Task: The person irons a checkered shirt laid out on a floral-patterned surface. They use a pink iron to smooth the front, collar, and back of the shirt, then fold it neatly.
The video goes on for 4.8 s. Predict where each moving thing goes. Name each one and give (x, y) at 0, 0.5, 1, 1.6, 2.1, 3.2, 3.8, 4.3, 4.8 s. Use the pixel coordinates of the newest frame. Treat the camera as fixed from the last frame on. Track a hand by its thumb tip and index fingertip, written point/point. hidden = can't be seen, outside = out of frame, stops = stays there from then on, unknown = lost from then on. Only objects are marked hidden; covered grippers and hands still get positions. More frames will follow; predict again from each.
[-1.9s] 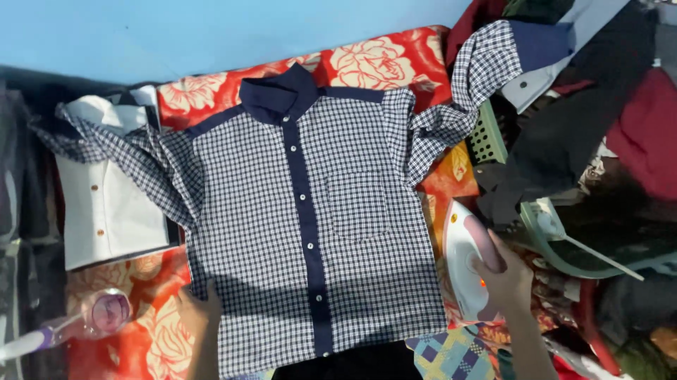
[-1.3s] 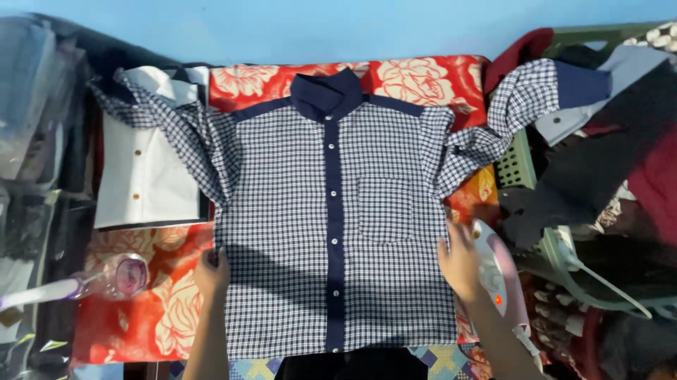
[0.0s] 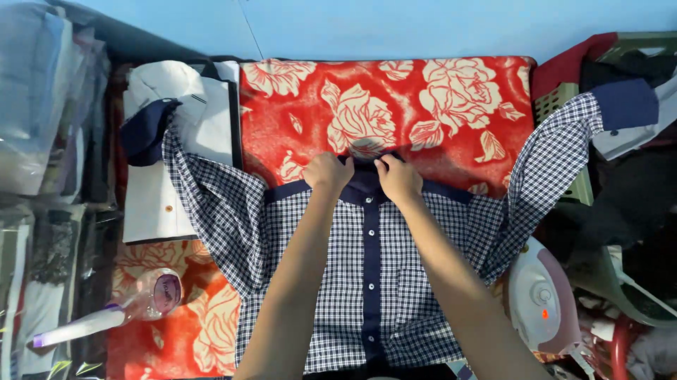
navy and white checkered shirt: (370, 269) (368, 271) (368, 274) (368, 277) (369, 270) (372, 266) (371, 266) (365, 259) (362, 257)
pink and white iron: (541, 298) (541, 298) (541, 298) (541, 298) (541, 298) (574, 327) (398, 186) (385, 163) (387, 177)
left hand: (350, 160)/(331, 164) (329, 182)/(329, 179) (324, 177)/(330, 182) (336, 185)/(332, 179) (312, 185)/(300, 178) (359, 165)/(357, 163) (354, 156)/(348, 159) (327, 150)/(320, 155) (313, 167)/(313, 165)
right hand: (376, 163)/(382, 162) (408, 166)/(413, 165) (403, 180)/(400, 182) (396, 186)/(388, 174) (429, 182)/(436, 189) (599, 329)/(616, 351) (400, 184)/(417, 173) (386, 158)/(397, 147) (394, 176)/(388, 160)

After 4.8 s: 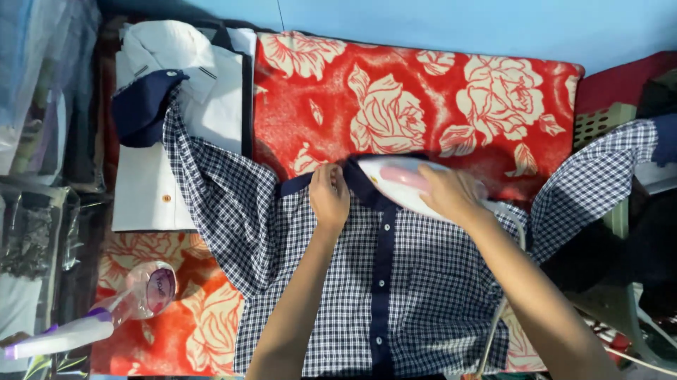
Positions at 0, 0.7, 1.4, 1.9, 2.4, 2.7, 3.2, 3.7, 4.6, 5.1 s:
navy and white checkered shirt: (381, 274) (384, 277) (382, 278) (382, 278) (382, 278) (382, 278) (382, 278) (372, 254) (380, 276) (410, 197)
pink and white iron: (415, 188) (431, 178) (421, 192) (382, 197) (417, 194) (432, 198) (527, 362) (554, 348) (549, 328) (549, 328)
left hand: (339, 172)/(340, 170) (362, 168)/(359, 169) (322, 181)/(307, 179) (297, 184)/(290, 188) (294, 182)/(289, 187) (300, 179)/(295, 182) (301, 170)/(296, 171) (460, 200)/(481, 177) (443, 233)/(416, 223) unknown
right hand: (424, 190)/(420, 171) (436, 177)/(446, 166) (430, 190)/(440, 176) (387, 195)/(391, 173) (422, 191)/(435, 179) (442, 194)/(456, 188) (541, 360)/(560, 363) (569, 336)/(597, 346) (496, 365)/(490, 357) outside

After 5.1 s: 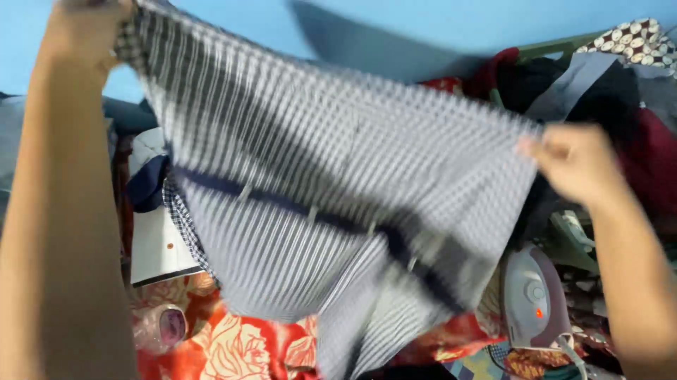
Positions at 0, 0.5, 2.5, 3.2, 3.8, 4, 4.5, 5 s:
navy and white checkered shirt: (333, 195) outside (330, 181) (338, 187) (326, 184) (311, 177) (296, 182) (296, 182)
right hand: (529, 145)/(551, 167) (659, 81)/(651, 82) (609, 151)/(613, 155) (475, 251)/(467, 238) (222, 135)/(214, 137) (192, 104)/(181, 96) (252, 200)/(253, 172) (411, 249)/(415, 229)

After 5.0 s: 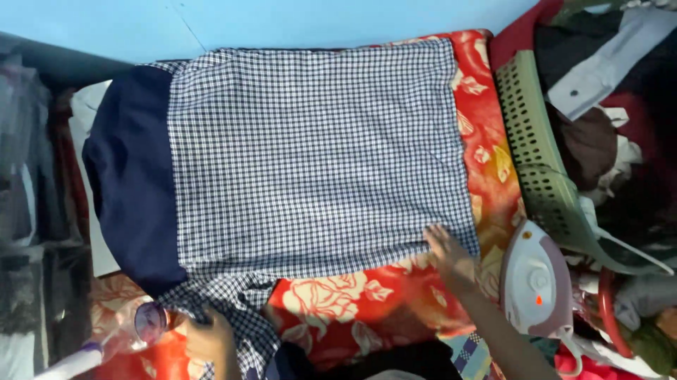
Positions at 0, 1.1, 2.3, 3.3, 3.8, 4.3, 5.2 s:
pink and white iron: (537, 283) (515, 250) (459, 192) (400, 258) (344, 266) (415, 210) (463, 149)
left hand: (205, 308)/(193, 319) (326, 236)/(296, 209) (312, 241)/(291, 219) (282, 289)/(283, 271) (243, 304)/(237, 282) (313, 250)/(284, 220) (356, 250)/(337, 220)
right hand: (425, 254)/(427, 231) (524, 240)/(532, 210) (458, 185)/(471, 177) (394, 264)/(378, 243) (341, 275)/(322, 262) (409, 185)/(405, 187) (470, 136)/(480, 125)

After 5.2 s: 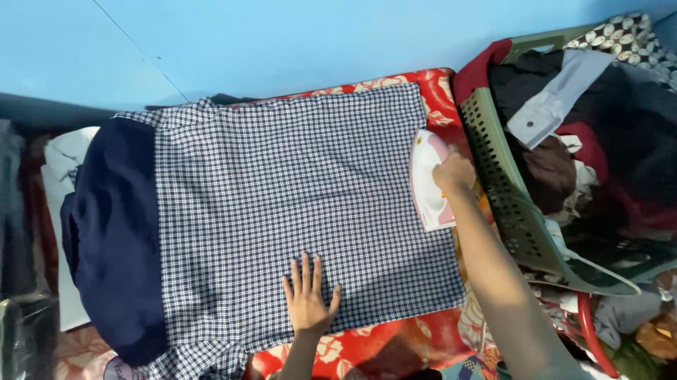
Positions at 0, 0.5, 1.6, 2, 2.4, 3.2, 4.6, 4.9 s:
pink and white iron: (434, 179) (430, 185) (384, 127) (388, 137) (389, 146) (364, 161) (389, 194) (351, 133)
left hand: (336, 286)/(315, 256) (335, 285)/(314, 256) (345, 291)/(307, 259) (385, 317)/(386, 276) (423, 321)/(432, 291) (357, 309)/(330, 263) (361, 297)/(347, 254) (359, 311)/(352, 263)
right hand: (439, 167)/(448, 156) (435, 168)/(442, 153) (391, 114)/(389, 101) (388, 129)/(388, 113) (394, 136)/(396, 128) (367, 149)/(367, 147) (392, 190)/(387, 183) (358, 119)/(353, 116)

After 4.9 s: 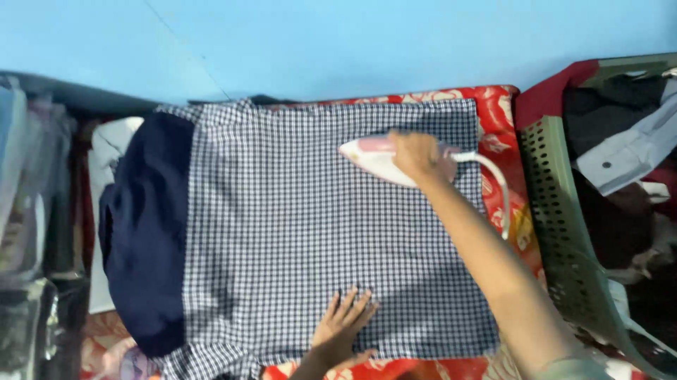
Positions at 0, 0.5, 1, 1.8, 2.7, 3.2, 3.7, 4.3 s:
navy and white checkered shirt: (307, 234) (307, 234) (307, 234) (307, 234) (307, 234) (307, 234) (324, 237) (322, 229)
pink and white iron: (397, 160) (426, 140) (345, 155) (318, 207) (433, 315) (540, 362) (541, 352) (541, 352)
left hand: (374, 353)/(375, 304) (373, 354)/(373, 303) (369, 354)/(370, 304) (367, 358)/(367, 309) (293, 357)/(302, 361) outside outside outside
right hand: (407, 146)/(401, 142) (427, 137)/(430, 130) (347, 144)/(345, 140) (315, 201)/(310, 197) (439, 316)/(442, 294) (555, 363)/(568, 372) outside/(447, 352) (493, 302)/(488, 287)

